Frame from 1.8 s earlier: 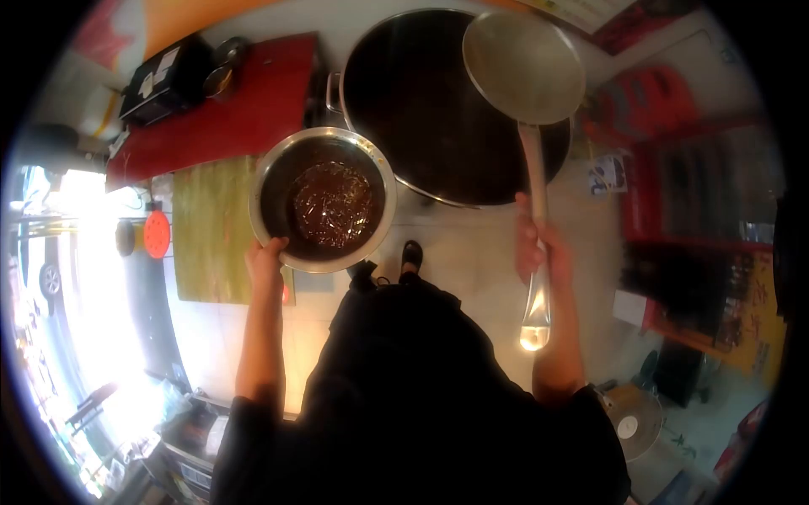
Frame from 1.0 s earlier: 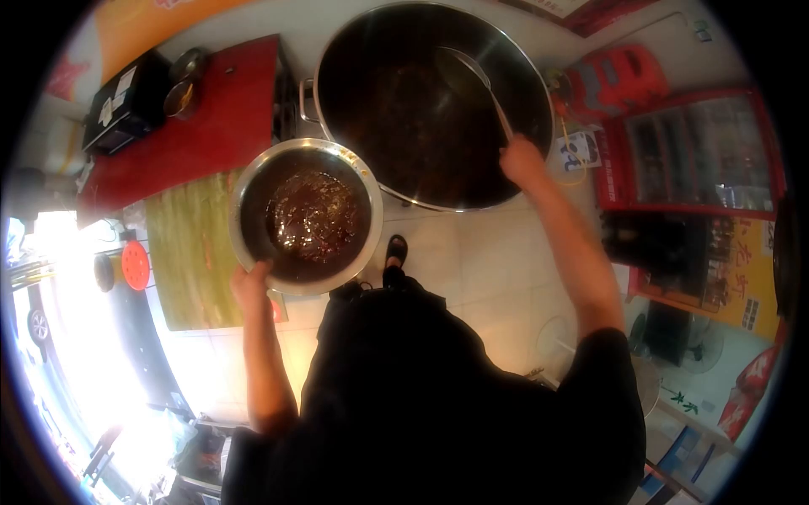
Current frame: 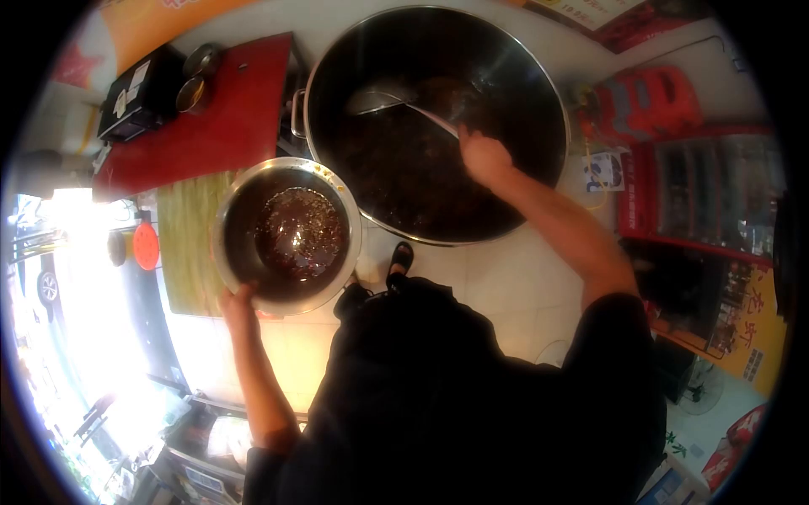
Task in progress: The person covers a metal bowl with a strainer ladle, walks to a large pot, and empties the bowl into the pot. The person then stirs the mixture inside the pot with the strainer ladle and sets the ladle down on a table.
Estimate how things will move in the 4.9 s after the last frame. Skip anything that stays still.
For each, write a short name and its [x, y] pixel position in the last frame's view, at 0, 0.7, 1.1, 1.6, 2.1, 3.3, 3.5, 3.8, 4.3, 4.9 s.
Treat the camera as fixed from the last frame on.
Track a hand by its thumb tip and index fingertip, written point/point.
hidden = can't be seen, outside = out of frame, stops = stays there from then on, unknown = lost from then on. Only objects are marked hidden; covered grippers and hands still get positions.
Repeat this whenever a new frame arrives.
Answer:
long-handled metal strainer ladle: [382, 98] [440, 84] [464, 109] [465, 138] [442, 182] [427, 113] [417, 114] [410, 138] [397, 180] [371, 132]
right hand: [474, 154]/[466, 126] [506, 124]/[510, 114] [537, 143]/[539, 145] [540, 163]/[549, 170] [517, 193]/[532, 198] [497, 158]/[506, 161] [492, 158]/[500, 160] [495, 171]/[501, 168] [468, 202]/[480, 207] [411, 164]/[417, 171]

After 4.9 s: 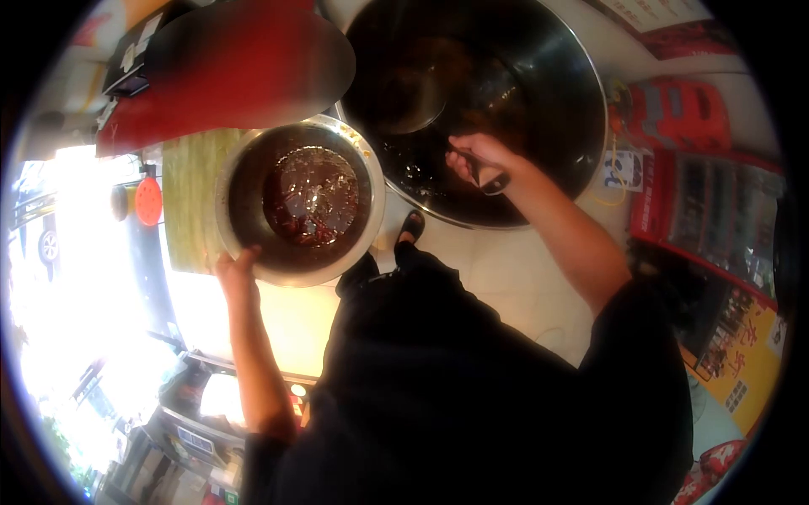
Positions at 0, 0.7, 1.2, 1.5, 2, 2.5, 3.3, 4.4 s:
stainless steel bowl: [298, 201] [298, 199] [279, 190] [263, 167] [291, 132] [330, 100] [352, 103] [328, 123]
long-handled metal strainer ladle: [410, 101] [433, 64] [453, 99] [473, 138] [499, 186] [580, 190] [272, 131] [280, 119]
left hand: [253, 248]/[249, 238] [251, 246]/[248, 234] [222, 235]/[223, 220] [202, 203]/[205, 191] [222, 148]/[221, 153] [276, 108]/[270, 113] [281, 116]/[291, 112] [277, 134]/[280, 136]
right hand: [450, 140]/[455, 148] [466, 121]/[470, 132] [499, 187]/[494, 196] [507, 241]/[500, 245] [516, 298]/[508, 295] [577, 426]/[571, 402] [510, 385]/[545, 339] [467, 373]/[500, 342]

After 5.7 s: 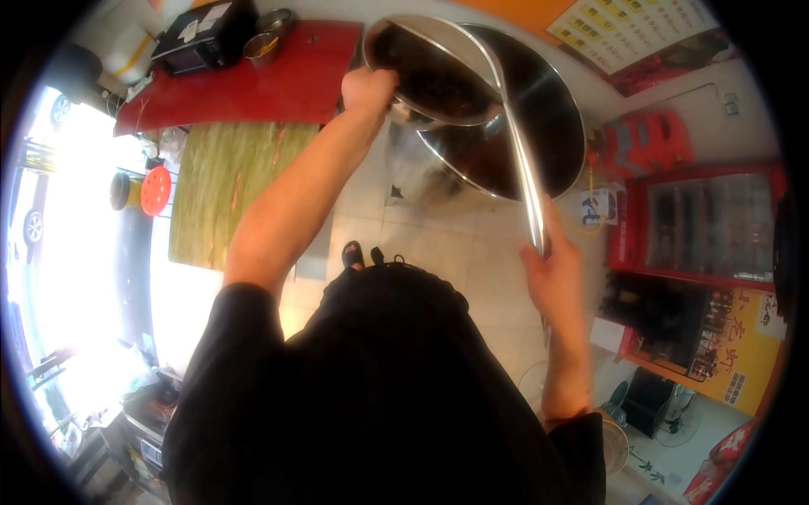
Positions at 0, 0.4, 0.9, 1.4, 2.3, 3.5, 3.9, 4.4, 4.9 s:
stainless steel bowl: [431, 78] [433, 74] [431, 77] [434, 71] [428, 69] [402, 77] stops
long-handled metal strainer ladle: [446, 45] [461, 35] [444, 46] [466, 34] [577, 68] [500, 90] [482, 106] [486, 136] [481, 150]
left hand: [393, 79]/[392, 80] [394, 78]/[395, 79] [394, 76]/[393, 77] [394, 75]/[394, 76] [383, 74]/[377, 74] [354, 89]/[348, 98] [362, 81]/[355, 86] stops
right hand: [525, 246]/[548, 198] [524, 245]/[550, 198] [525, 246]/[548, 197] [526, 246]/[550, 196] [587, 254]/[565, 220] [543, 91]/[542, 92] [531, 85]/[529, 85] [544, 107]/[546, 104] [544, 130]/[553, 125]

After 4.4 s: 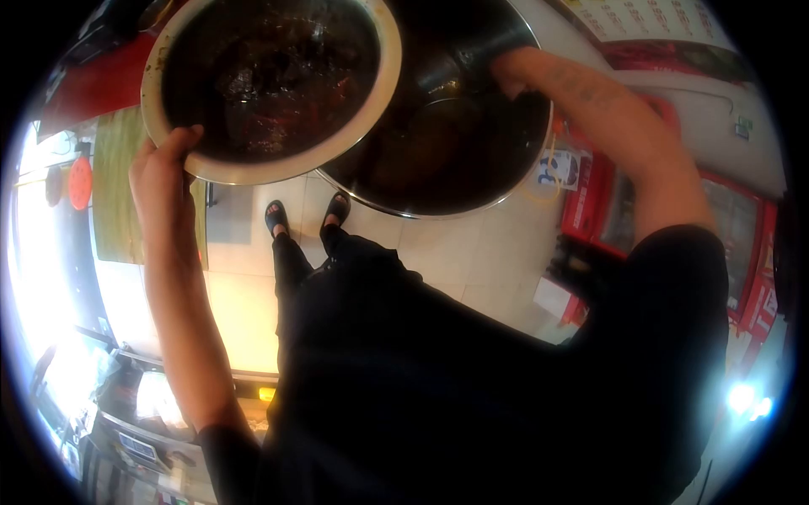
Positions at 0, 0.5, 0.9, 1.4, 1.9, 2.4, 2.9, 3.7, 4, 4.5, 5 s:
stainless steel bowl: [272, 76] [270, 76] [272, 75] [269, 76] [239, 74] [238, 77] [236, 85] [249, 83] [246, 88] [231, 110] [231, 110]
long-handled metal strainer ladle: [426, 126] [416, 146] [381, 148] [372, 101] [455, 84] [450, 94] [427, 55] [521, 41] [525, 56] [450, 66] [411, 32]
left hand: [192, 126]/[191, 117] [193, 128]/[194, 121] [192, 127]/[192, 118] [184, 133]/[182, 126] [176, 151]/[168, 141] [185, 161]/[179, 154] [196, 176]/[182, 166] [195, 168]/[187, 159] [192, 168]/[184, 157] [189, 185]/[183, 175] [194, 187]/[185, 178]
right hand: [519, 97]/[523, 93] [512, 130]/[527, 126] [481, 146]/[477, 136] [458, 147]/[461, 150] [523, 146]/[529, 152] [525, 129]/[529, 133] [503, 102]/[507, 108] [571, 106]/[571, 115] [562, 106]/[568, 116] [518, 109]/[526, 115] [456, 73]/[455, 85]

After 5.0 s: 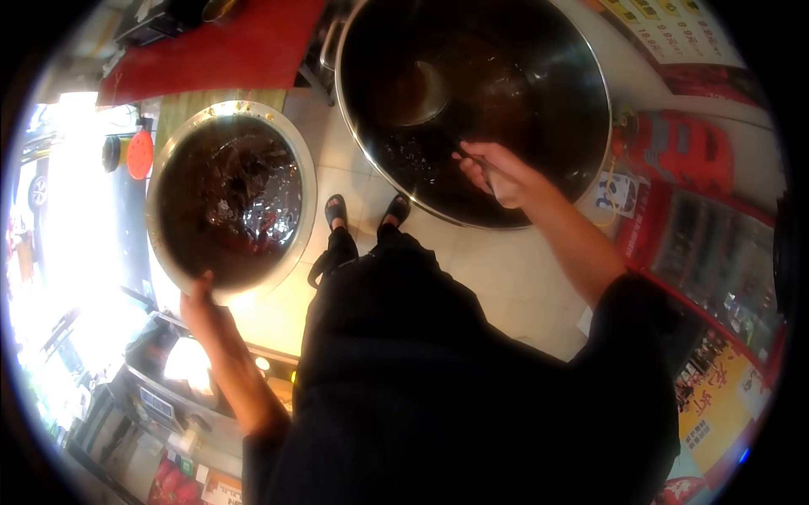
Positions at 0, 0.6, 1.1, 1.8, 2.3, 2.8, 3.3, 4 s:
stainless steel bowl: [231, 198] [234, 199] [235, 196] [245, 199] [279, 139] [323, 107] [326, 107] [327, 95]
long-handled metal strainer ladle: [413, 93] [441, 51] [529, 117] [525, 95] [502, 69] [519, 109] [504, 171] [451, 128]
left hand: [203, 275]/[199, 259] [201, 277]/[196, 258] [189, 280]/[187, 256] [194, 285]/[188, 257] [198, 227]/[198, 201] [229, 179]/[226, 161] [230, 175]/[225, 167] [240, 173]/[236, 159]
right hand: [463, 144]/[463, 157] [488, 121]/[483, 132] [549, 183]/[545, 197] [522, 147]/[524, 160] [518, 138]/[517, 148] [597, 198]/[597, 204] [603, 212]/[602, 186] [492, 190]/[501, 200]

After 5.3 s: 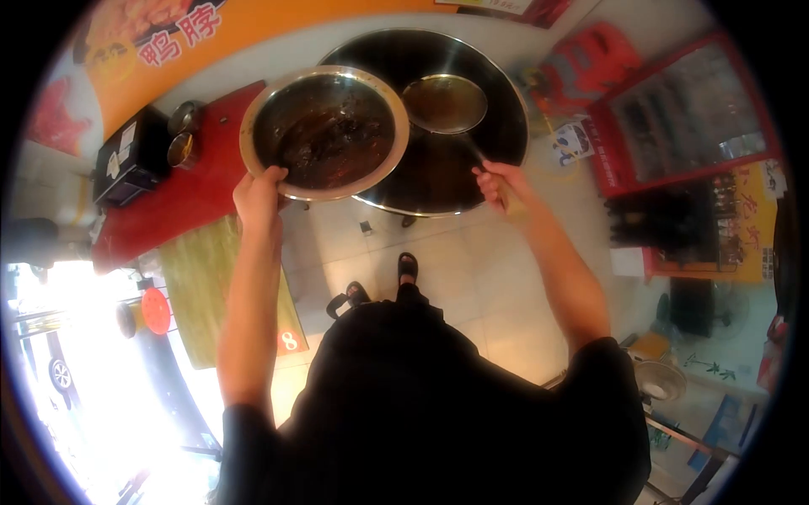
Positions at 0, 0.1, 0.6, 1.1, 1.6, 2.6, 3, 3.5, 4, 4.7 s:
stainless steel bowl: [325, 133] [322, 134] [320, 139] [324, 140] [320, 142] [317, 144] [312, 145] [317, 153] stops
long-handled metal strainer ladle: [444, 104] [448, 104] [458, 126] [467, 132] [472, 124] [286, 123] [296, 107] [290, 140] stops
right hand: [484, 162]/[480, 171] [497, 172]/[490, 179] [514, 207]/[500, 213] [524, 216]/[509, 221] [539, 220]/[521, 222] [497, 282]/[494, 218] [478, 292]/[481, 225] [474, 307]/[474, 246] [476, 317]/[476, 259] [465, 335]/[473, 273]

